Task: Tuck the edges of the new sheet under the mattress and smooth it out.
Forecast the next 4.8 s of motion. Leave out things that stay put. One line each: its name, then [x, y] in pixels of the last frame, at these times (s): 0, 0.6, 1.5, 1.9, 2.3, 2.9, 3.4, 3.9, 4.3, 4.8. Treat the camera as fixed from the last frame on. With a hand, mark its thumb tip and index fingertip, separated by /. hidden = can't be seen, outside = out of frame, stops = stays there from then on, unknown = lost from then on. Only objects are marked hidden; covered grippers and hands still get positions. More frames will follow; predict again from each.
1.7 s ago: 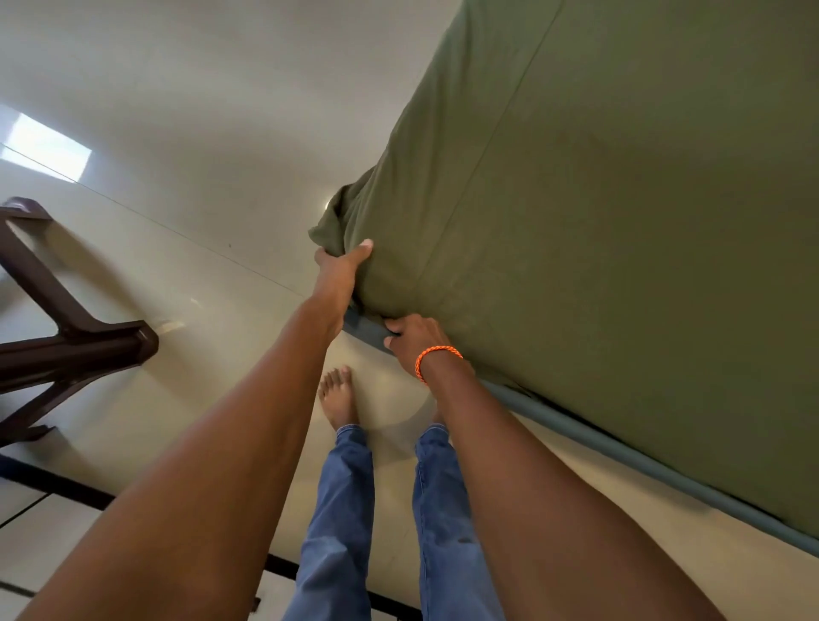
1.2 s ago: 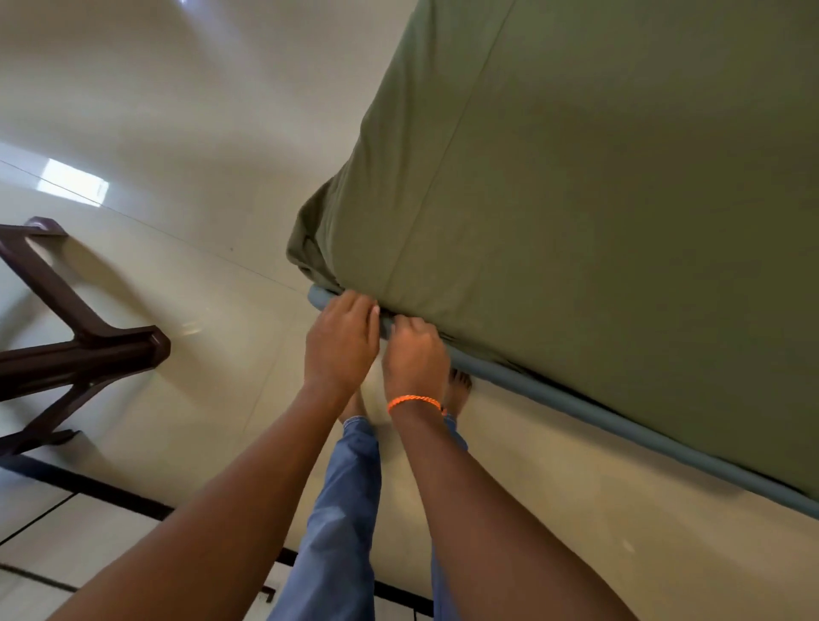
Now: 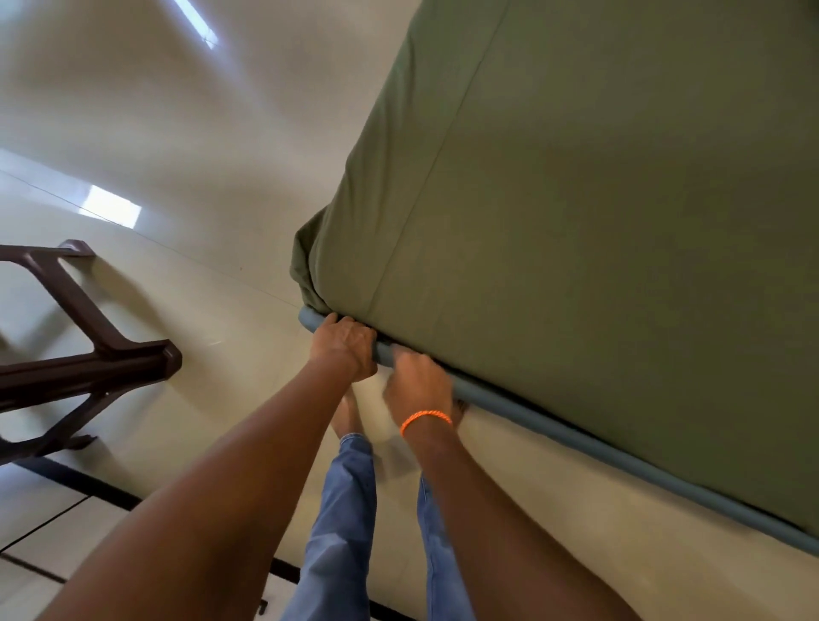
olive green bed sheet: [589, 218] [519, 191] [460, 109] [481, 88] [517, 100] [585, 177] [628, 250] [669, 294] [777, 326] outside
left hand: [373, 359]/[369, 345] [292, 294]/[309, 306] [307, 259]/[327, 273] [323, 259]/[347, 283] [305, 252]/[318, 272] [299, 218]/[309, 230] [411, 311]/[408, 275] [548, 424]/[549, 395] [657, 489]/[660, 453] [817, 498]/[812, 462]
right hand: [398, 378]/[394, 363] [357, 298]/[355, 297] [299, 234]/[317, 234] [320, 242]/[328, 238] [294, 223]/[298, 226] [389, 261]/[398, 244] [419, 367]/[406, 328] [606, 460]/[602, 433] [647, 506]/[654, 462] outside

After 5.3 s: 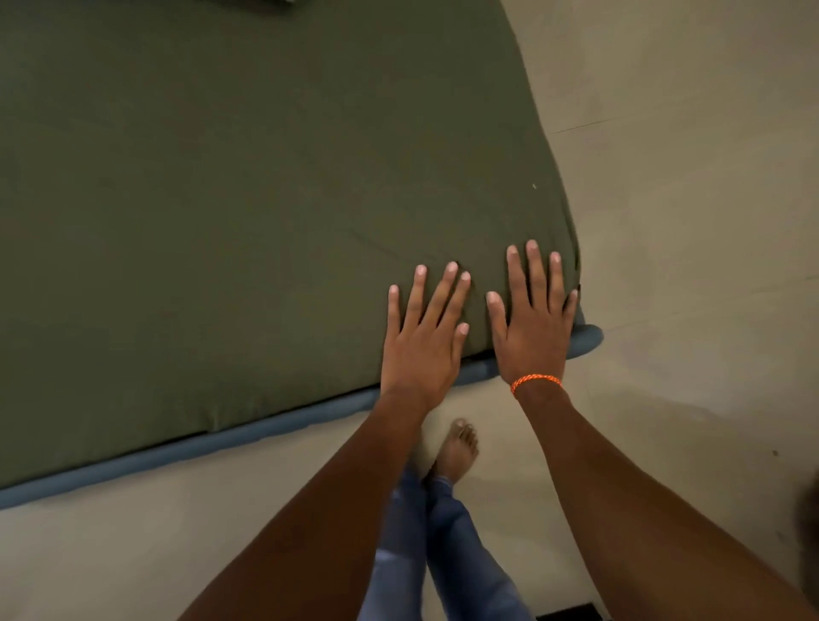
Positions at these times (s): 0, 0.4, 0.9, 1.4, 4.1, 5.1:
olive green bed sheet: [269, 218] [308, 189] [374, 171] [384, 148] [337, 168] [288, 168]
left hand: [461, 322]/[458, 275] [506, 274]/[515, 240] [586, 240]/[580, 233] [579, 276]/[562, 276] [568, 283]/[533, 274] [590, 295]/[585, 298]
right hand: [499, 293]/[522, 251] [580, 257]/[567, 253] [564, 299]/[564, 290] [603, 294]/[605, 289] [567, 224]/[572, 246] [562, 239]/[543, 277]

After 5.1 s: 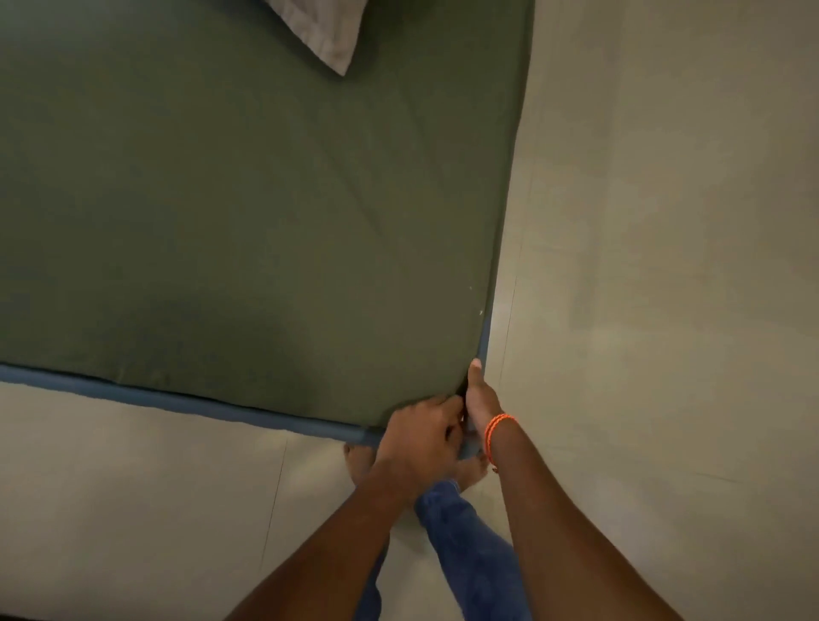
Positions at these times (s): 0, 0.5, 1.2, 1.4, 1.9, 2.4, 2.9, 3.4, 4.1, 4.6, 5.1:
olive green bed sheet: [256, 218] [249, 147] [333, 171] [333, 166] [347, 165] [388, 165] [382, 179] [383, 192] [142, 6] stops
plain taupe pillow: [322, 26] [322, 26] [322, 26] [322, 26] [322, 26] [322, 26] [322, 26] [322, 26] [322, 26] outside outside
left hand: [459, 419]/[455, 419] [437, 272]/[449, 268] [514, 98]/[494, 96] [514, 103]/[510, 99] [542, 83]/[552, 89] [540, 99]/[545, 88] [502, 115]/[502, 114] [508, 91]/[499, 90] outside outside outside
right hand: [470, 360]/[448, 382] [460, 246]/[452, 237] [521, 61]/[519, 83] [522, 54]/[528, 70] [528, 55]/[526, 51] [553, 39]/[555, 43] [514, 59]/[516, 54] [511, 25]/[496, 55] outside outside outside

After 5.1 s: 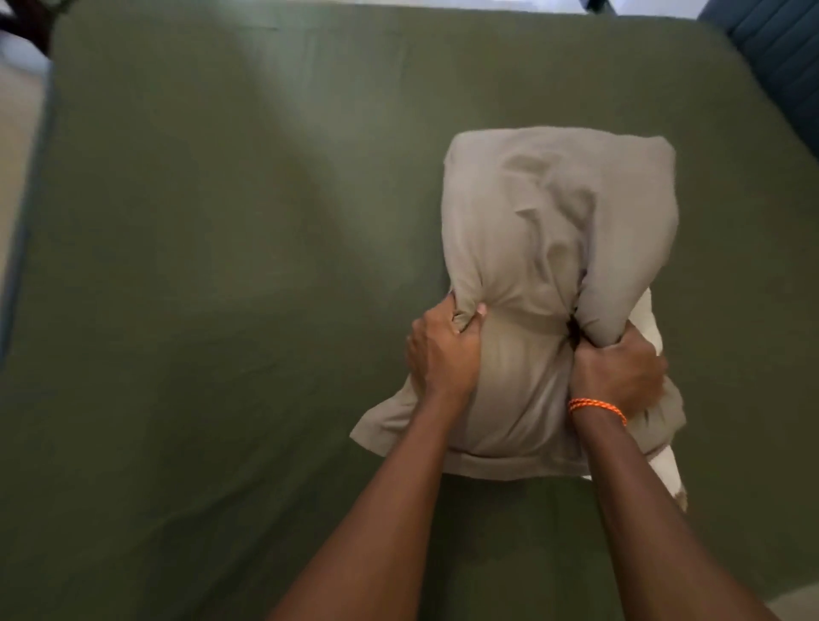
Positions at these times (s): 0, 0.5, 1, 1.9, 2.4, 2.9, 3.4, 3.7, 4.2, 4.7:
olive green bed sheet: [358, 294] [358, 294] [358, 294] [358, 294] [358, 294] [358, 294] [588, 346] [739, 354] outside outside
plain taupe pillow: [537, 301] [226, 248] [171, 314] stops
cream and brown patterned pillow: [650, 327] [650, 327] [650, 327] [592, 313] [441, 214] [168, 277] [473, 307] stops
left hand: [480, 304]/[464, 325] [59, 255]/[67, 299] [220, 372]/[241, 346] [531, 334]/[476, 325] [359, 246]/[346, 236] [218, 312]/[182, 286] [520, 368]/[502, 343] [751, 405]/[725, 369] outside outside
right hand: [588, 327]/[607, 335] [255, 281]/[302, 226] [316, 349]/[322, 330] [585, 347]/[665, 344] [471, 245]/[490, 244] [312, 295]/[324, 273] [524, 370]/[521, 341] [748, 400]/[754, 373] outside outside

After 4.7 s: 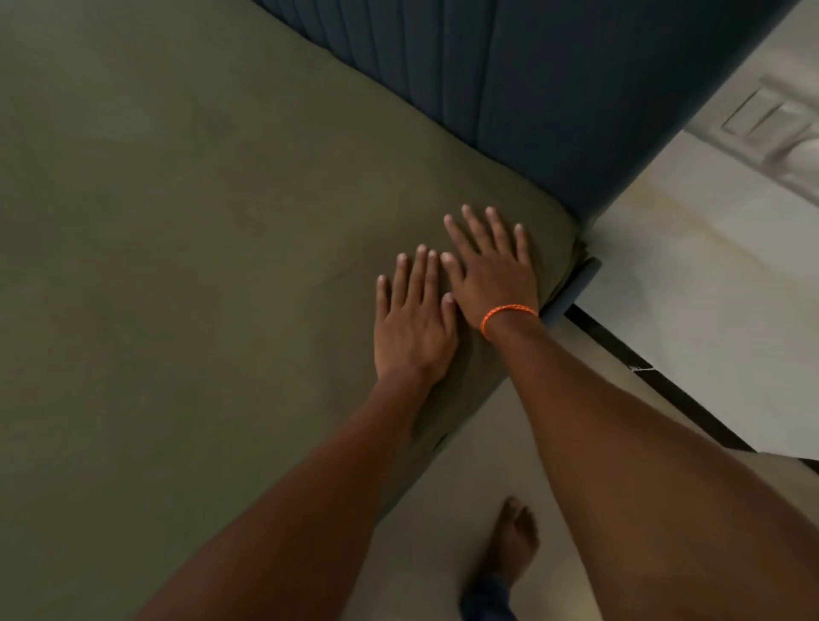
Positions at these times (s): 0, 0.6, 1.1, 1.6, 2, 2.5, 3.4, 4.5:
olive green bed sheet: [243, 282] [290, 249] [273, 242] [196, 245] [218, 251] [183, 223] outside outside
left hand: [444, 294]/[428, 254] [554, 290]/[543, 234] [536, 310]/[559, 239] [353, 265]/[353, 235] [347, 276]/[307, 253] [512, 265]/[498, 224] outside outside
right hand: [452, 255]/[455, 216] [552, 290]/[551, 269] [576, 272]/[591, 278] [410, 232]/[407, 206] [359, 253]/[351, 214] [513, 225]/[537, 191] outside outside

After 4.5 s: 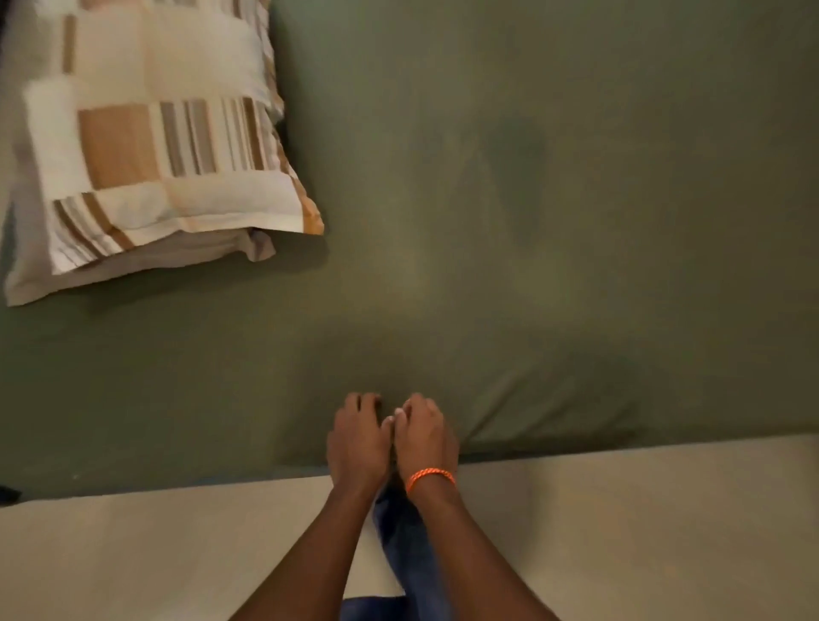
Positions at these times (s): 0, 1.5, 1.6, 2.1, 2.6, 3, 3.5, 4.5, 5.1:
olive green bed sheet: [473, 256] [361, 315] [352, 320] [313, 337] [264, 331] [195, 348] [127, 371] [98, 373] [113, 372]
left hand: [387, 414]/[380, 404] [241, 459]/[251, 425] [244, 458]/[251, 432] [219, 459]/[227, 441] [198, 490]/[215, 476] [85, 453]/[67, 442] [26, 479]/[33, 481] outside/[1, 481] [9, 488]/[23, 466]
right hand: [402, 408]/[406, 411] [232, 454]/[244, 435] [247, 465]/[252, 442] [249, 474]/[242, 456] [247, 483]/[238, 477] [98, 489]/[103, 463] [101, 504]/[78, 489] [47, 484]/[33, 501] [42, 484]/[56, 470]

